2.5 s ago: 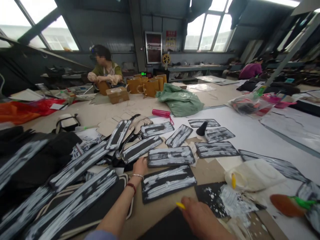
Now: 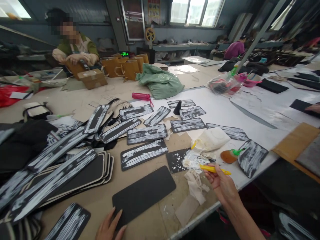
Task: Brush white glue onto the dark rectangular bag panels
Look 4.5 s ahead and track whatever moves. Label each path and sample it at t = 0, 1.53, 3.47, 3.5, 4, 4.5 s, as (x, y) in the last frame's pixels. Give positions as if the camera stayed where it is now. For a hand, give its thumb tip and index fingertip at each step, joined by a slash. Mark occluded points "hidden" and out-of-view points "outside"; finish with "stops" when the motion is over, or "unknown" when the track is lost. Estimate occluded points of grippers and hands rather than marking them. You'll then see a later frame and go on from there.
yellow-handled glue brush: (212, 169) (176, 172) (161, 185) (156, 187) (127, 199) hidden
right hand: (214, 164)/(210, 165) (178, 169)/(180, 170) (163, 180)/(164, 177) (159, 184)/(160, 181) (127, 196)/(133, 192) unknown

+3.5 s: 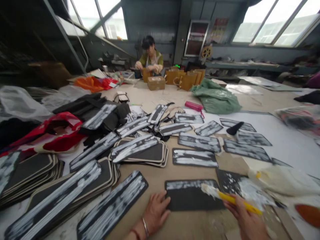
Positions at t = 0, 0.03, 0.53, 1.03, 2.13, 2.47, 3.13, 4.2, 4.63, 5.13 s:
yellow-handled glue brush: (229, 199) (222, 197) (188, 192) hidden (215, 212) (244, 215) (295, 219) (237, 211) (191, 209) (239, 212)
left hand: (165, 213)/(171, 201) (165, 213)/(171, 201) (166, 212)/(169, 201) (166, 210)/(170, 200) (161, 206)/(168, 201) (168, 212)/(169, 201) (169, 211)/(171, 200) (167, 211)/(170, 200) stops
right hand: (236, 195)/(230, 192) (231, 196)/(225, 194) (193, 189)/(191, 189) unknown

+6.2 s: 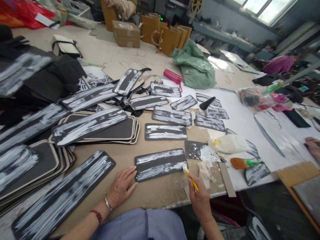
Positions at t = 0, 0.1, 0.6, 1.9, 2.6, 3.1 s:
yellow-handled glue brush: (190, 178) (190, 179) (180, 167) (149, 172) (175, 170) (183, 168)
left hand: (134, 181)/(137, 172) (134, 181)/(137, 172) (134, 181)/(137, 172) (134, 182)/(136, 174) (139, 173)/(136, 167) (141, 170)/(139, 171)
right hand: (191, 182)/(189, 176) (191, 183)/(189, 176) (180, 169)/(177, 164) (153, 171)/(152, 169) (175, 172)/(173, 165) (181, 171)/(179, 164)

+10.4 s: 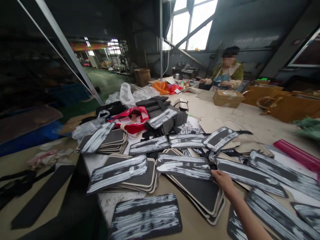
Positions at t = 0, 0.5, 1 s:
right hand: (212, 170)/(210, 176) (222, 177)/(220, 180) (169, 140)/(170, 145)

